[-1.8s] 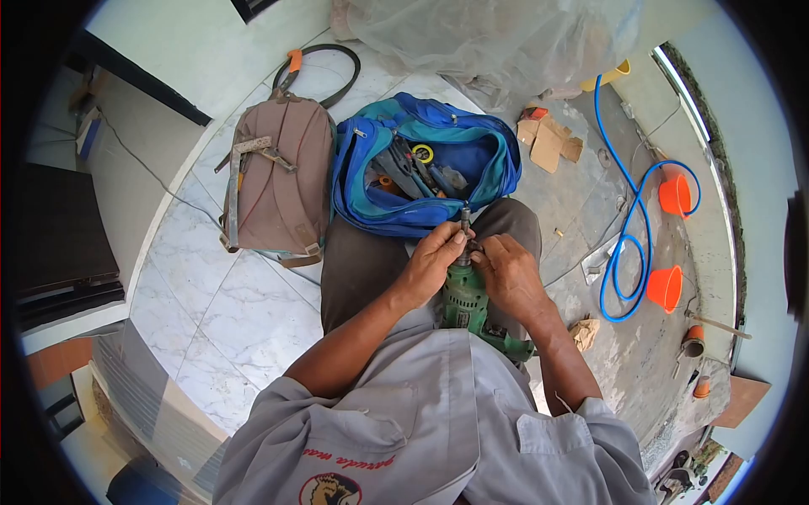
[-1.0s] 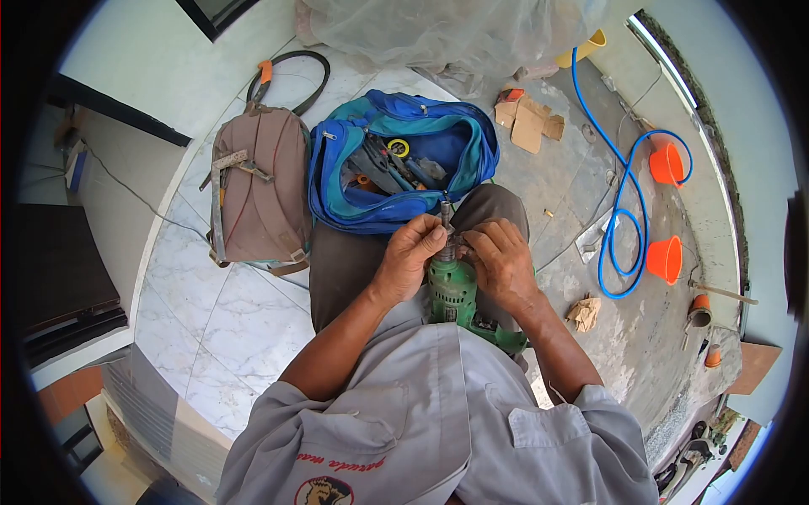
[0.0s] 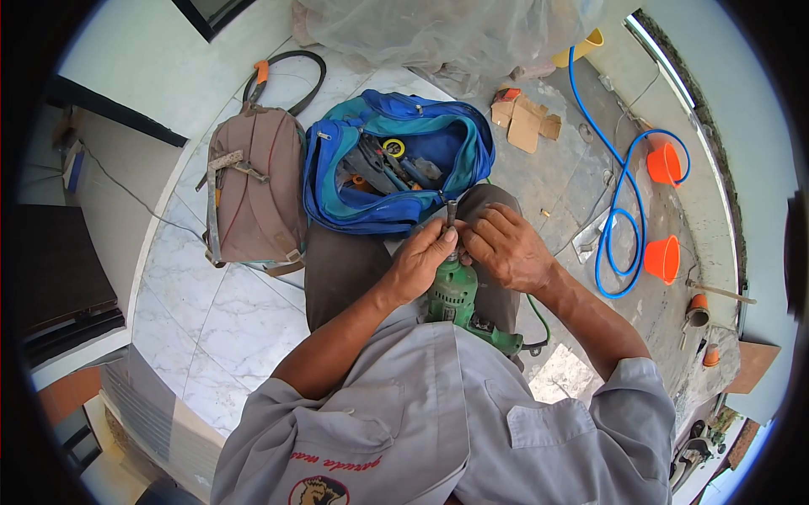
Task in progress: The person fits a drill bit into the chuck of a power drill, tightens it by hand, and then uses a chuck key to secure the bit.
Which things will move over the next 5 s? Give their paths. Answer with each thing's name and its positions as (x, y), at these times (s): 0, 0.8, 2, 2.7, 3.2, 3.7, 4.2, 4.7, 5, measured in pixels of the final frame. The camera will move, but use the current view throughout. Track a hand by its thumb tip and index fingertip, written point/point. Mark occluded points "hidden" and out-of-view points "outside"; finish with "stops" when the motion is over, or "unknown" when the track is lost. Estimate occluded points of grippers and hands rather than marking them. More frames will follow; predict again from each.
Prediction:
green power drill with bit: (453, 294) (453, 303) (453, 309) (450, 312) (442, 293) stops
left hand: (451, 232)/(468, 229) (459, 239)/(458, 239) (456, 238)/(452, 239) (454, 238)/(451, 238) (422, 220)/(452, 227) (432, 235)/(451, 229) (429, 228)/(452, 230) (434, 224)/(455, 230) (446, 228)/(453, 234)
right hand: (469, 255)/(472, 238) (470, 258)/(471, 254) (469, 265)/(471, 256) (462, 266)/(466, 258) (454, 249)/(458, 241) (475, 258)/(473, 245) (463, 256)/(464, 239) stops

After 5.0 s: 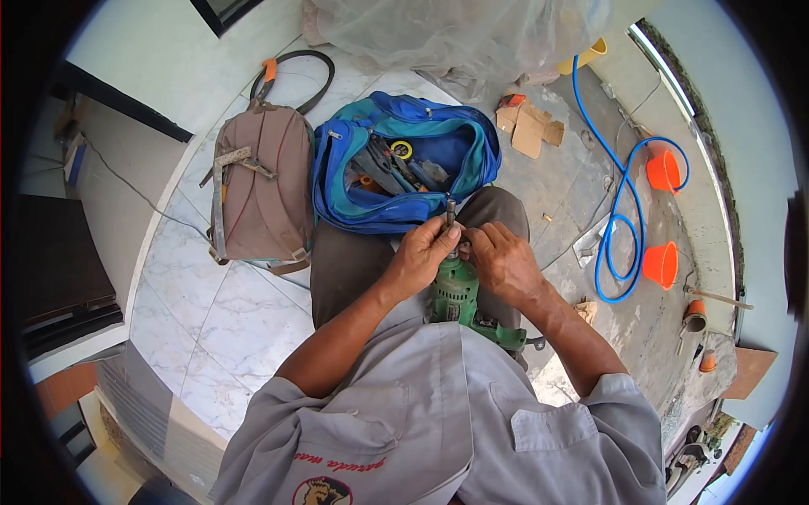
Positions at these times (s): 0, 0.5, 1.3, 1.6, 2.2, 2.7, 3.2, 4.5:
green power drill with bit: (455, 293) (458, 301) (458, 308) (453, 311) (450, 305) (445, 305) (448, 298) (453, 293)
left hand: (458, 228)/(463, 234) (461, 245)/(455, 243) (459, 255)/(456, 246) (455, 250)/(452, 245) (449, 249)/(446, 238) (446, 238)/(437, 246) (450, 258)/(449, 230) (460, 233)/(453, 236)
right hand: (471, 251)/(470, 235) (478, 273)/(481, 262) (478, 280)/(477, 273) (470, 277)/(470, 269) (472, 272)/(470, 262) (463, 269)/(463, 261) (460, 246)/(475, 256) (471, 253)/(470, 240)

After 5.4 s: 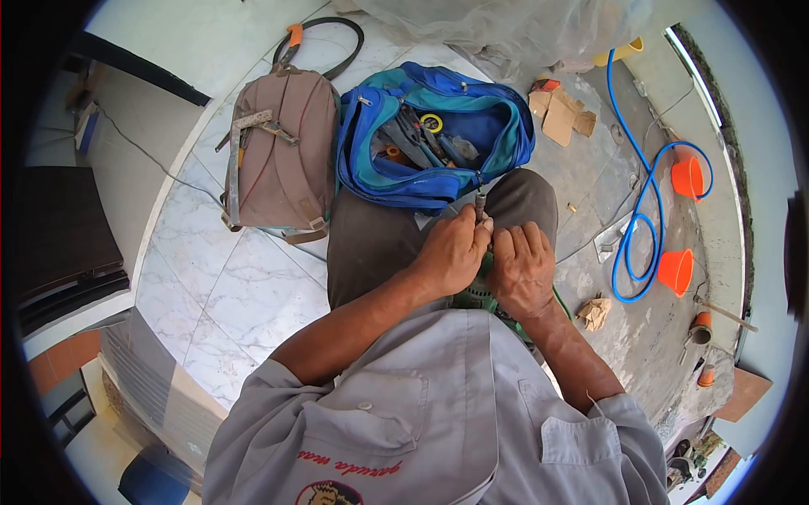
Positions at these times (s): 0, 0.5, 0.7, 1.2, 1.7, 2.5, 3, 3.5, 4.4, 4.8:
green power drill with bit: (477, 294) (474, 295) (474, 296) (473, 287) (482, 278) (484, 278) (484, 279) (482, 285) stops
small metal chuck key: hidden hidden hidden hidden (516, 224) (497, 230) hidden hidden hidden hidden
left hand: (486, 221)/(479, 223) (488, 223)/(481, 227) (487, 223)/(482, 226) (479, 217)/(477, 218) (477, 231)/(476, 196) (478, 214)/(496, 203) (496, 212)/(485, 220) (489, 217)/(482, 222) (483, 219)/(479, 216) (486, 222)/(472, 234)
right hand: (497, 256)/(498, 245) (496, 260)/(501, 249) (496, 261)/(499, 250) (493, 246)/(495, 243) (519, 229)/(522, 217) (509, 233)/(505, 211) (504, 237)/(504, 215) (501, 244)/(501, 236) (495, 243)/(503, 240) (501, 250)/(502, 244)

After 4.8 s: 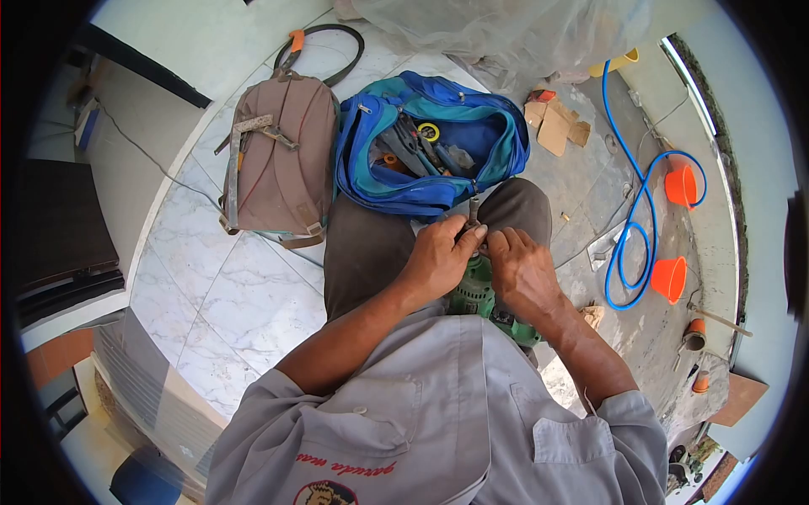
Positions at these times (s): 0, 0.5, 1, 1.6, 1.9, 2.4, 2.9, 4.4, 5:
green power drill with bit: (475, 292) (471, 292) (465, 295) (466, 294) (461, 295) (454, 297) (451, 297) (478, 283) (476, 284)
left hand: (481, 229)/(467, 241) (478, 228)/(465, 239) (474, 225)/(466, 236) (477, 230)/(465, 242) (468, 232)/(463, 242) (464, 233)/(460, 244) (461, 234)/(457, 245) (470, 245)/(484, 204) (472, 239)/(483, 205)
right hand: (496, 256)/(497, 251) (493, 258)/(494, 251) (484, 256)/(487, 250) (486, 258)/(487, 252) (478, 265)/(482, 253) (469, 263)/(475, 255) (466, 263)/(472, 256) (498, 248)/(497, 232) (495, 242)/(497, 234)

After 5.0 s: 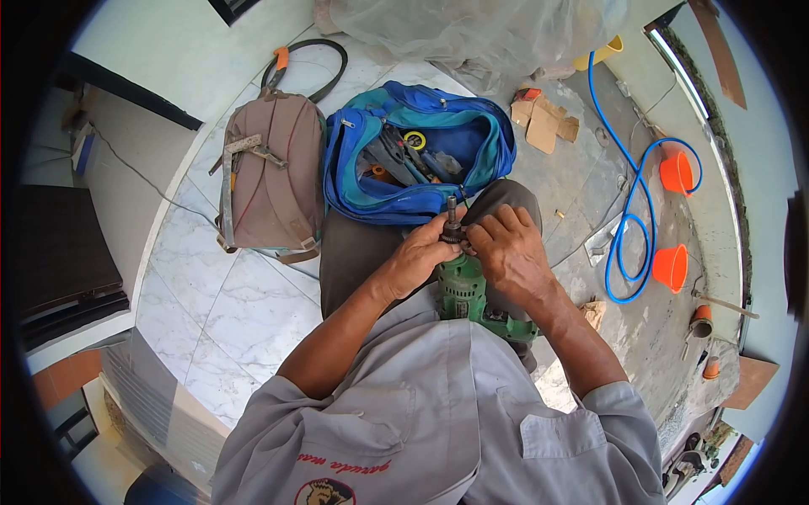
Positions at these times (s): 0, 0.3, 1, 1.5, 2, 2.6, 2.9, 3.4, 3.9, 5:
green power drill with bit: (464, 289) (461, 292) (460, 289) (459, 286) (460, 292) (457, 292) (457, 291) (450, 295) (446, 296) (462, 288)
left hand: (456, 245)/(466, 211) (458, 234)/(460, 220) (456, 230)/(447, 240) (456, 230)/(451, 237) (460, 234)/(452, 243) (457, 230)/(445, 242) (457, 231)/(443, 244) (453, 233)/(441, 245) (450, 235)/(439, 246) (454, 247)/(456, 220)
right hand: (479, 247)/(480, 239) (472, 249)/(477, 243) (468, 252)/(477, 244) (475, 247)/(472, 231) (477, 255)/(482, 248) (472, 255)/(477, 251) (477, 255)/(479, 251) (465, 260)/(467, 252) (459, 258)/(464, 254) (484, 251)/(488, 240)

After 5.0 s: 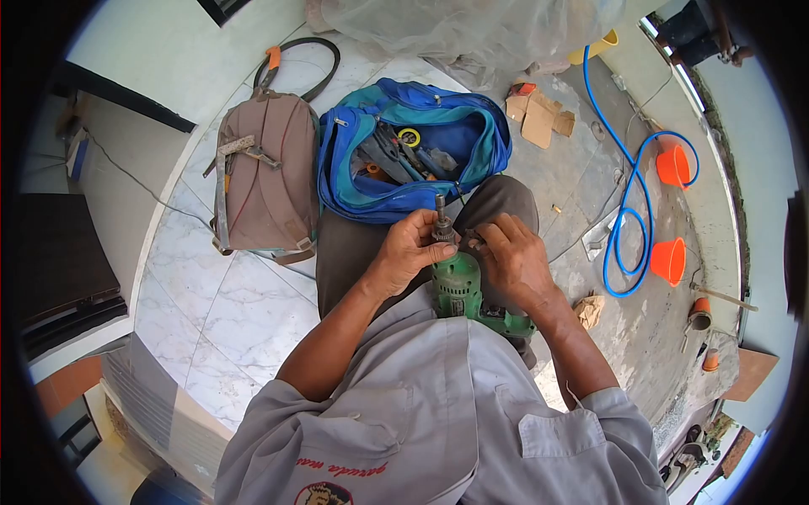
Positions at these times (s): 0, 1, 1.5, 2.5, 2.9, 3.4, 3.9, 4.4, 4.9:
left hand: (451, 246)/(452, 218) (453, 231)/(461, 219) (457, 225)/(458, 232) (455, 236)/(449, 243) (450, 230)/(451, 237) (450, 226)/(454, 235) (458, 242)/(463, 224) (450, 243)/(461, 212) (454, 240)/(469, 216)

